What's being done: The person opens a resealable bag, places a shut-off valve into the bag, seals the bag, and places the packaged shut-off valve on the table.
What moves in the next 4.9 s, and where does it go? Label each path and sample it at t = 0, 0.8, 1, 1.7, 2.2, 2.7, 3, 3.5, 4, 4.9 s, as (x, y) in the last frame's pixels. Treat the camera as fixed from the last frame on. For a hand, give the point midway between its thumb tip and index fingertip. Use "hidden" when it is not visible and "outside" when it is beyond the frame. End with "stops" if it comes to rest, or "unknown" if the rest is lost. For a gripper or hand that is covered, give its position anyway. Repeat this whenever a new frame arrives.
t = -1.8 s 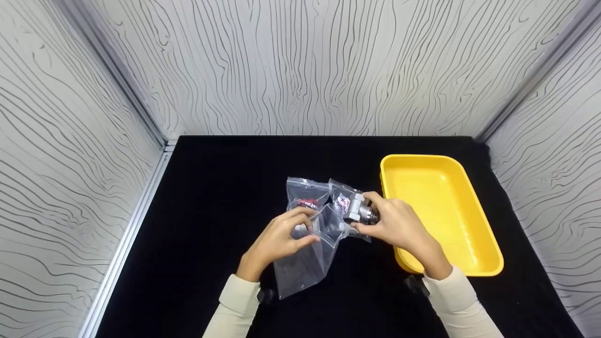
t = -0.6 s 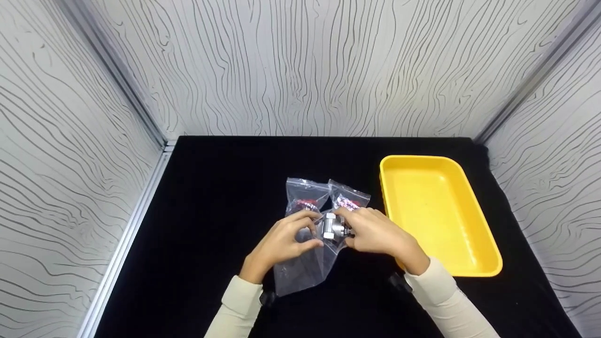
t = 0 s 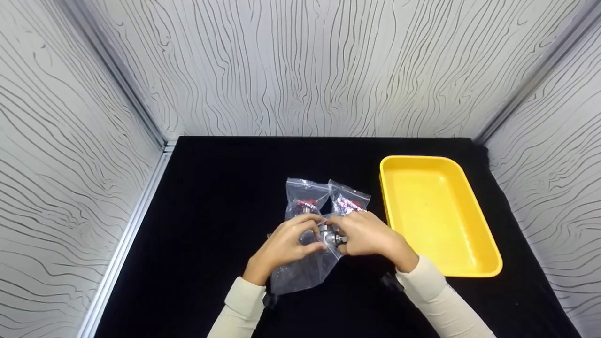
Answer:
metal shut-off valve with red handwheel: (332, 237) (331, 239) (329, 239) (327, 242) (327, 242) (325, 243) (327, 244) (329, 243) (330, 243) (324, 246)
large clear resealable bag: (305, 258) (303, 260) (303, 262) (306, 264) (307, 263) (307, 263) (307, 262) (309, 263) (311, 265) (316, 274)
left hand: (328, 251) (328, 255) (328, 256) (329, 257) (327, 255) (326, 254) (329, 252) (335, 229) (334, 232) (318, 242)

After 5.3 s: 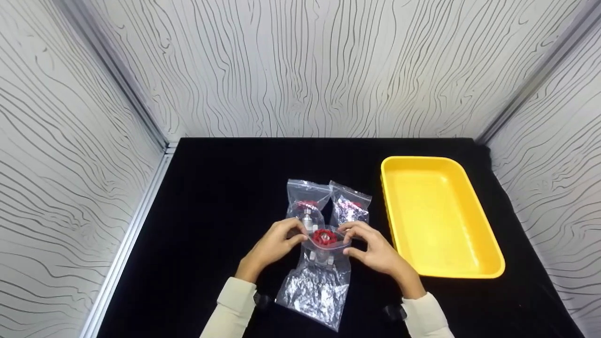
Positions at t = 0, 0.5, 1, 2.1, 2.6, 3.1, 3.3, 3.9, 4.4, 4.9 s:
metal shut-off valve with red handwheel: (324, 247) (321, 257) (320, 260) (319, 262) (321, 242) stops
large clear resealable bag: (318, 277) (318, 274) (319, 267) (322, 250) (323, 234) stops
left hand: (315, 245) (310, 242) (307, 236) (305, 226) (306, 226) stops
right hand: (352, 254) (353, 245) (354, 237) (359, 227) (362, 225) (360, 217) (353, 215) (309, 219) (312, 219) (314, 221)

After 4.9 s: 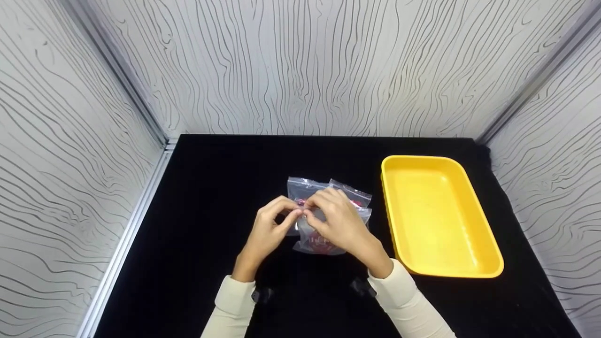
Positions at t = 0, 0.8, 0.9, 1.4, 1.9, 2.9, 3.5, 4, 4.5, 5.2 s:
left hand: (309, 220) (309, 219) (311, 219) (315, 223) (314, 222) (318, 224) stops
right hand: (314, 219) (321, 217) (322, 217) (321, 221) (327, 219) (330, 221) (331, 223) (330, 222) (335, 221) (339, 221)

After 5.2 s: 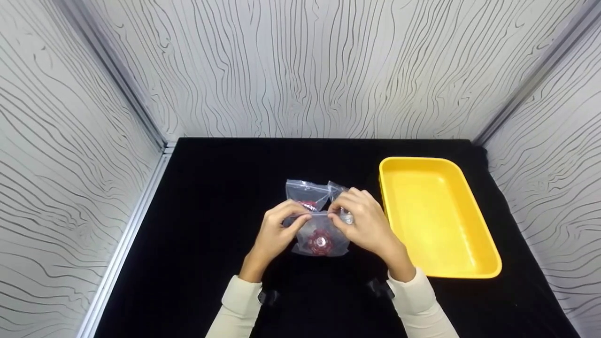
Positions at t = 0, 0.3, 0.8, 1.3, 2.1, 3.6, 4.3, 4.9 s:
right hand: (337, 222) (339, 222) (345, 222) (347, 222) (354, 221) (367, 222) (367, 219) (342, 243)

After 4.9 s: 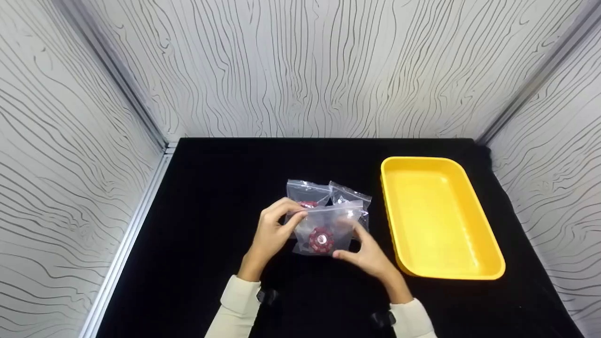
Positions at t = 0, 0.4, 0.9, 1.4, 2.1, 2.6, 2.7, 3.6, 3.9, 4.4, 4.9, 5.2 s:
metal shut-off valve with red handwheel: (321, 240) (321, 240) (321, 237) (321, 236) (321, 241) (317, 244) (315, 244) (297, 237) (291, 235) (278, 233) (267, 232) (261, 230)
large clear resealable bag: (326, 229) (325, 229) (324, 226) (323, 223) (318, 230) (313, 227) (312, 225) (296, 215) (290, 212) (278, 209) (265, 207) (259, 206)
left hand: (314, 222) (313, 220) (312, 231) (321, 247) (322, 250) (319, 248) (316, 247) (297, 237) (290, 234) (278, 232) (266, 230) (260, 227)
right hand: (343, 243) (337, 247) (337, 245) (337, 247) (337, 250) (332, 249) (330, 249) (315, 238) (310, 234) (300, 232) (290, 231) (285, 230)

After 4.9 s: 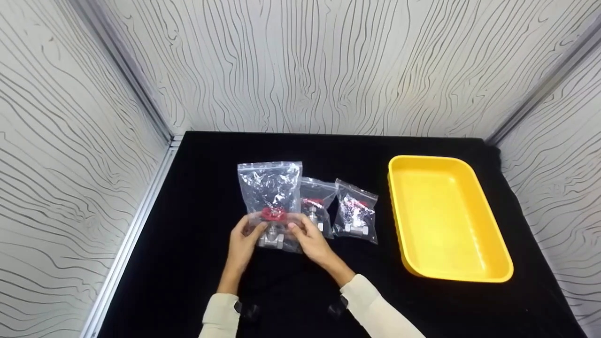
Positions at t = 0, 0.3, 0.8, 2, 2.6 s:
metal shut-off valve with red handwheel: (272, 228) (267, 226) (260, 223) (259, 217) (259, 218)
large clear resealable bag: (271, 204) (265, 202) stops
left hand: (272, 226) (266, 224) (258, 220) (257, 214) (254, 216)
right hand: (296, 228) (290, 227) (282, 223) stops

